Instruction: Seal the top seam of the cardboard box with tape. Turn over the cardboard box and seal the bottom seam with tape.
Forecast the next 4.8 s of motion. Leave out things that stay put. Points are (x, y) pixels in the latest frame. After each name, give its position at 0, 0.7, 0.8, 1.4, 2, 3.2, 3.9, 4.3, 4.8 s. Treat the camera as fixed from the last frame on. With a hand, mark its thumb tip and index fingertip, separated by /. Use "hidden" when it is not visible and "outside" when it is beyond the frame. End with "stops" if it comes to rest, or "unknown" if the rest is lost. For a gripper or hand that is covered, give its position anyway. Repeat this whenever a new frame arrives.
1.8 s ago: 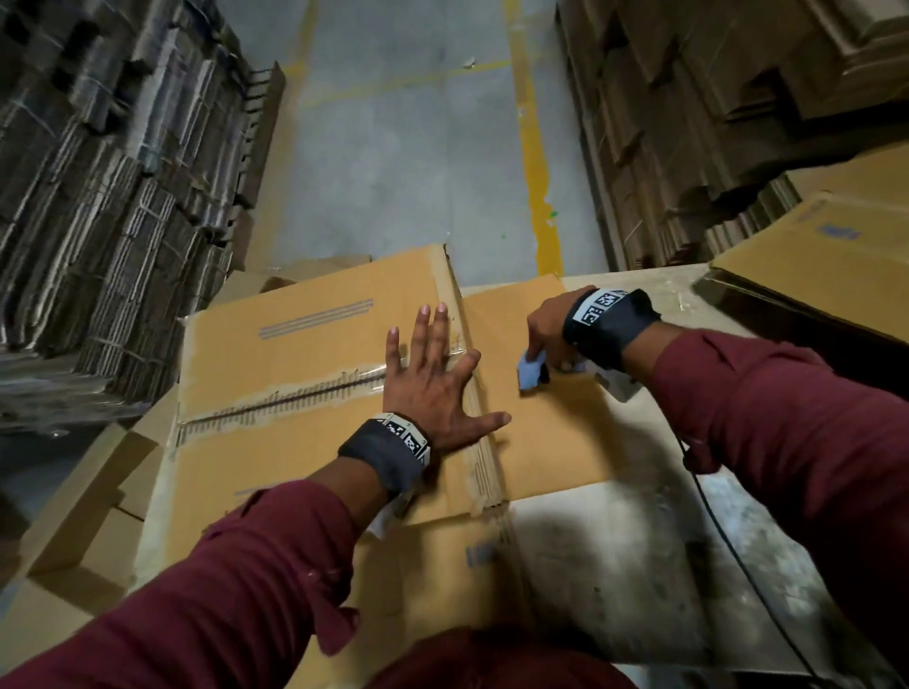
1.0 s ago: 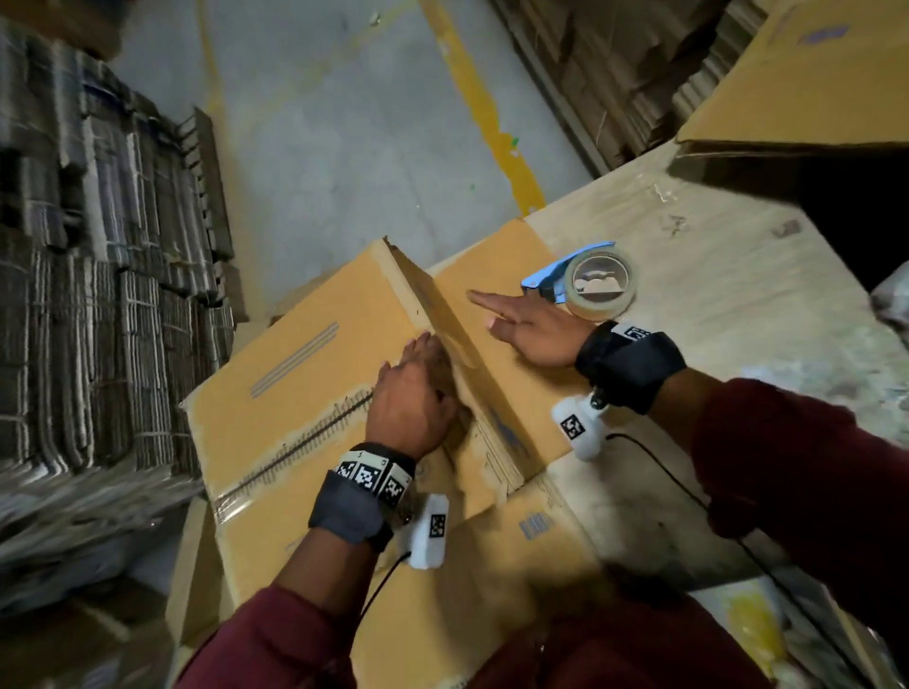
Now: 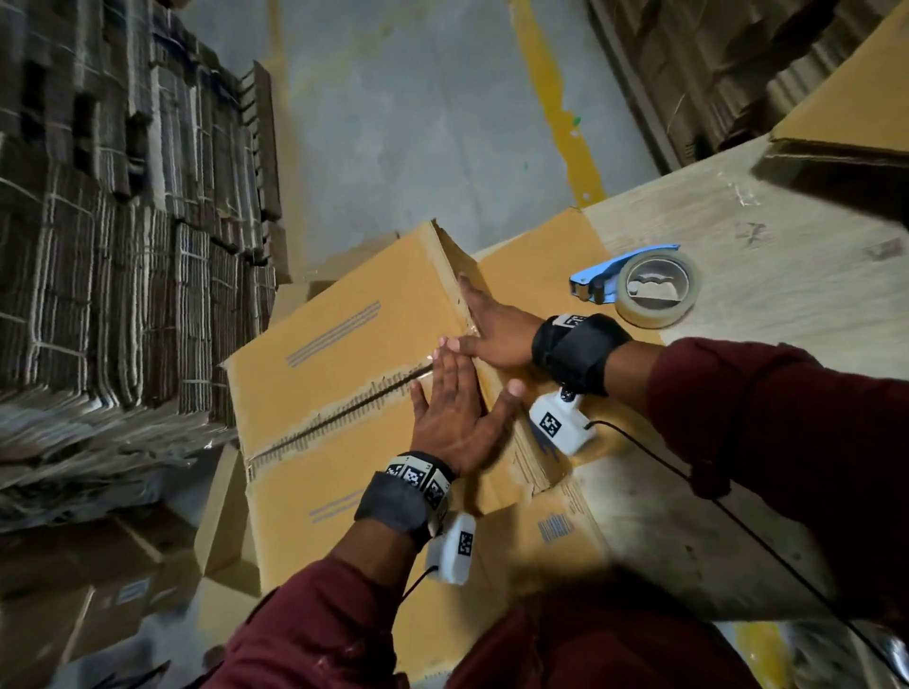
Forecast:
yellow-brown cardboard box: (369, 399) (370, 401) (372, 399) (375, 402) (348, 405) (382, 388) (289, 424) (290, 422) (314, 412)
blue tape dispenser with tape roll: (642, 283) (642, 283) (642, 283) (642, 283) (642, 283) (642, 283) (642, 283) (590, 371) (475, 353)
left hand: (516, 386)/(460, 345) (472, 423)/(421, 375) (471, 426)/(421, 375) (366, 478)/(336, 420) (224, 523)/(236, 465) (391, 483)/(363, 448) (412, 528)/(352, 490) (420, 487)/(367, 455) (416, 526)/(392, 477)
right hand: (446, 344)/(462, 276) (432, 347)/(461, 271) (432, 350)/(462, 270) (348, 478)/(359, 400) (280, 527)/(278, 455) (450, 393)/(503, 364) (456, 444)/(453, 432) (582, 394)/(568, 367) (451, 365)/(422, 328)

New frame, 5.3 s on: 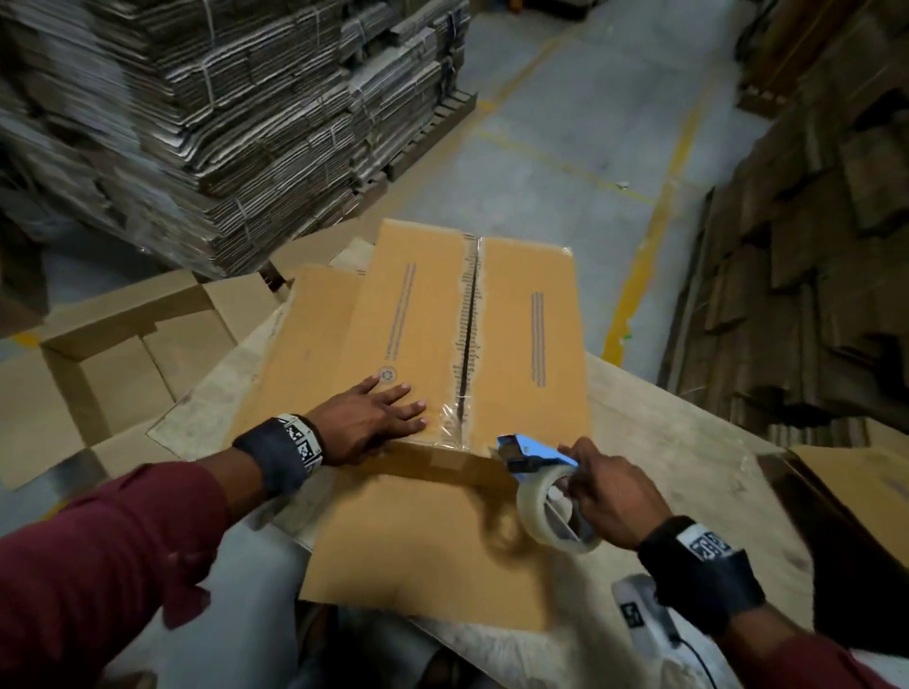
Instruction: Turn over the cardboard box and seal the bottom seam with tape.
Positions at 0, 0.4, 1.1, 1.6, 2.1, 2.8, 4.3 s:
blue tape dispenser with tape roll: (548, 490) (494, 432) (385, 417) (364, 423) (355, 426) (341, 423) (423, 397)
left hand: (387, 442)/(427, 417) (394, 360)/(408, 398) (286, 393)/(318, 422) (301, 438)/(319, 438) (300, 432)/(315, 431) (274, 403)/(276, 420) (345, 394)/(360, 402)
right hand: (570, 489)/(567, 465) (513, 446)/(497, 397) (377, 457)/(376, 397) (356, 457)/(349, 399) (332, 463)/(349, 403) (316, 481)/(304, 405) (402, 437)/(382, 370)

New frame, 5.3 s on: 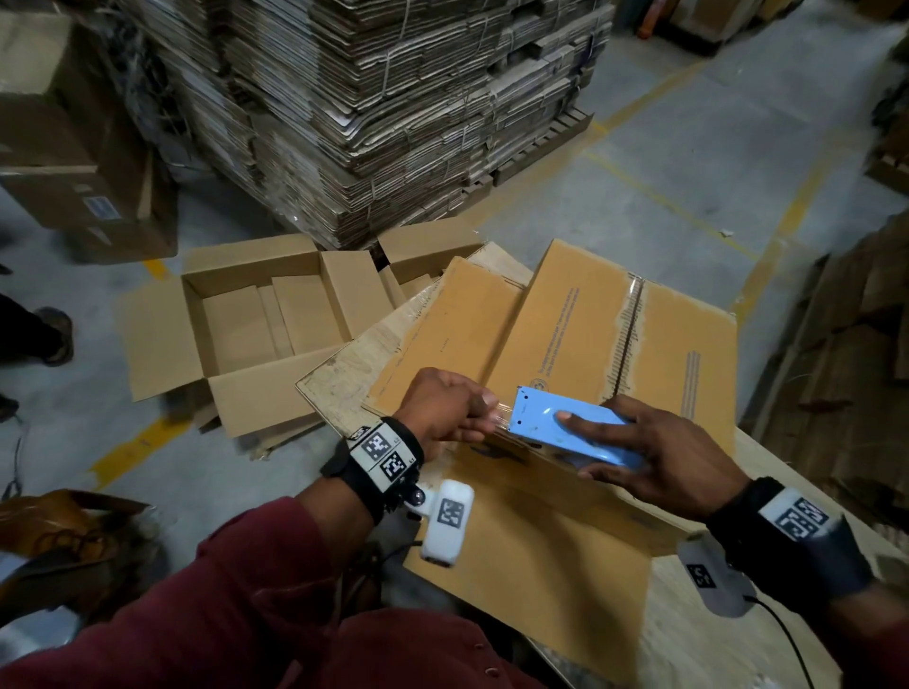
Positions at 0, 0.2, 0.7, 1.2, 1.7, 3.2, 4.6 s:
blue tape dispenser with tape roll: (572, 429) (555, 432) (553, 422) (543, 435) (601, 477) (595, 466) (592, 464)
left hand: (487, 401)/(484, 401) (468, 401)/(465, 405) (477, 383)/(476, 395) (459, 395)/(460, 403) (407, 388)/(408, 394) (467, 417)/(455, 436) (444, 389)/(459, 405)
right hand: (584, 472)/(559, 413) (569, 476)/(543, 417) (565, 463)/(546, 405) (557, 470)/(539, 426) (612, 500)/(591, 469) stops

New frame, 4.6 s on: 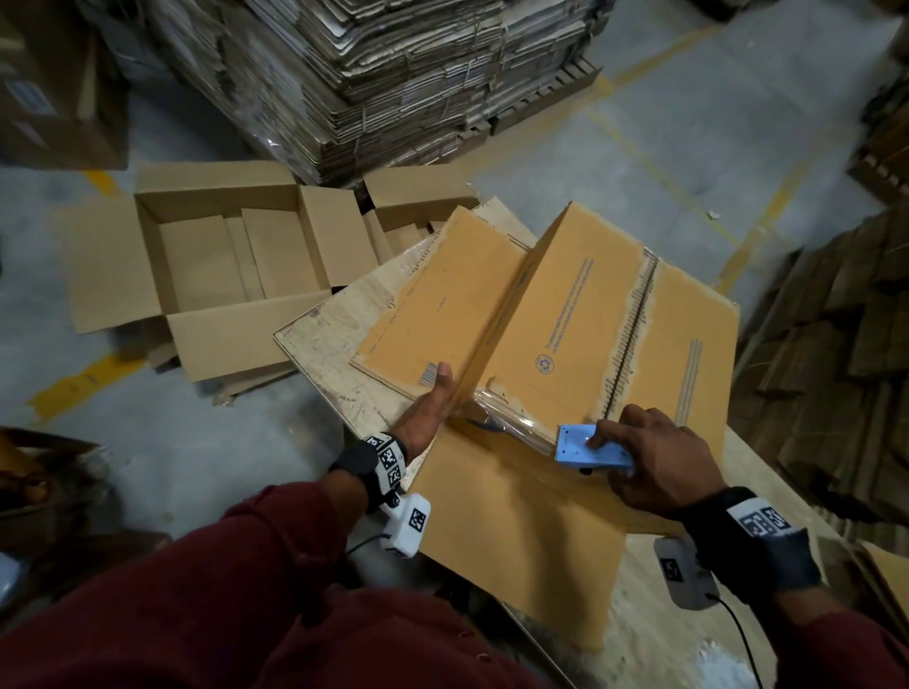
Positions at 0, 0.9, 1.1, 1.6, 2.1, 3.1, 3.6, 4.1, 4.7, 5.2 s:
yellow-brown cardboard box: (626, 341) (652, 360) (656, 368) (660, 354) (658, 351) (708, 389) (728, 400) (746, 411) (648, 366) (627, 352)
blue tape dispenser with tape roll: (594, 448) (682, 501) (726, 525) (669, 504) (694, 519) (716, 569) (692, 569) (677, 573) (691, 549) (691, 549)
left hand: (449, 359)/(456, 374) (510, 443)/(549, 419) (518, 442)/(554, 417) (510, 427)/(540, 388) (602, 540)/(633, 474) (629, 551)/(642, 475) (675, 566)/(681, 521) (730, 574)/(708, 524) (668, 507)/(706, 499) (661, 504)/(708, 502)
right hand: (614, 490)/(595, 450) (701, 531)/(666, 481) (746, 556)/(714, 507) (697, 535)/(659, 491) (723, 548)/(678, 500) (750, 604)/(713, 553) (731, 592)/(708, 553) (717, 589)/(688, 561) (665, 594)/(684, 554) (605, 516)/(678, 530)

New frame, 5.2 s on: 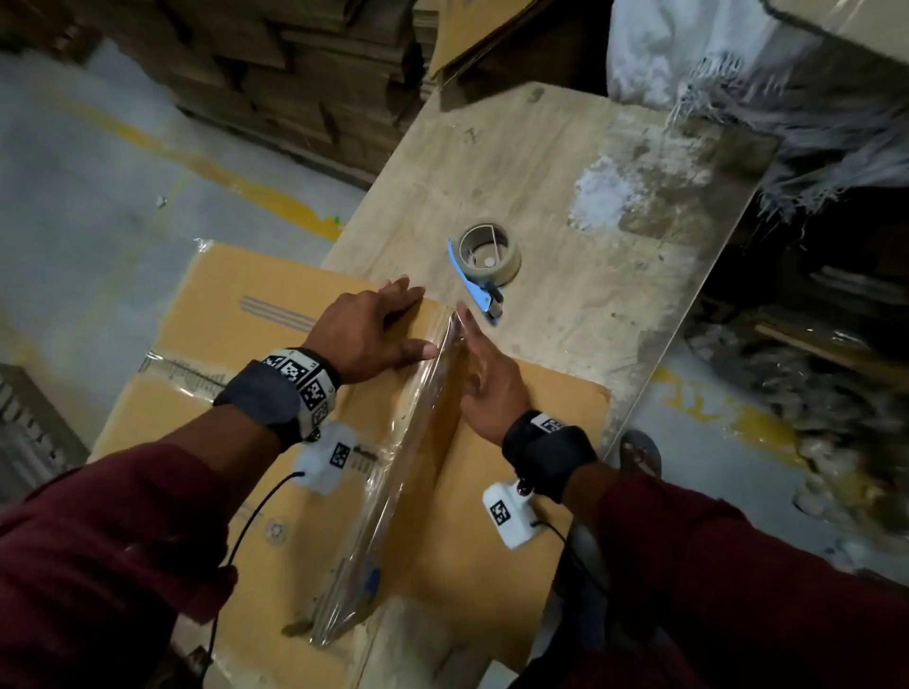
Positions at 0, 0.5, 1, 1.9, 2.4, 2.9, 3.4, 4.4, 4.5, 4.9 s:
yellow-brown cardboard box: (263, 419) (256, 407) (273, 398) (277, 413) stops
right hand: (471, 389)/(460, 309) (461, 421)/(445, 361) (498, 323)/(494, 301) (452, 455)/(451, 369) (476, 393)/(484, 352) (445, 413)/(456, 327) (458, 419)/(466, 333) (452, 335)/(451, 315) (455, 341)/(449, 317) (441, 343)/(440, 313)

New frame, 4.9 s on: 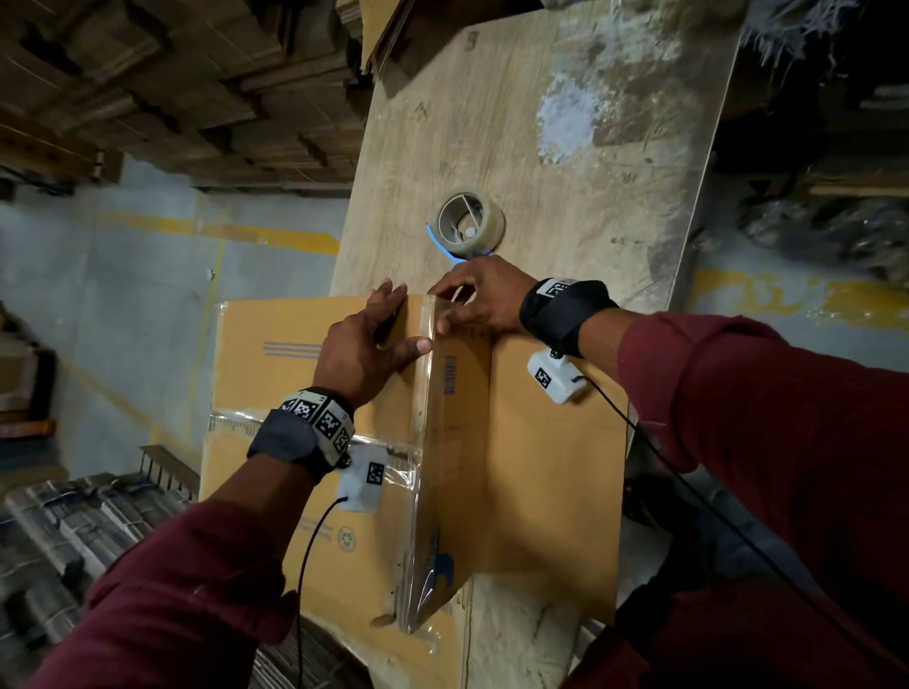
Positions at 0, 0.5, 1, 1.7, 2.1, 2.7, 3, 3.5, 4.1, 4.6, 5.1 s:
yellow-brown cardboard box: (310, 433) (305, 440) (296, 454) (284, 463) (279, 472) (287, 463) (287, 463) (282, 471) (285, 469) (281, 470) (258, 484)
left hand: (425, 341)/(400, 284) (428, 340)/(400, 282) (368, 461)/(354, 429) (409, 635)/(372, 562) (430, 619)/(376, 558) (443, 602)/(373, 550) (435, 591)/(373, 546) (442, 640)/(368, 565) (431, 615)/(369, 561) (416, 606)/(367, 564) (345, 610)/(319, 581)
right hand: (437, 329)/(433, 300) (460, 371)/(427, 289) (430, 420)/(393, 356) (405, 578)/(349, 502) (406, 616)/(356, 535) (430, 597)/(377, 538) (448, 568)/(372, 533) (443, 631)/(369, 549) (419, 603)/(377, 550) (409, 597)/(378, 541) (381, 517)/(359, 476)

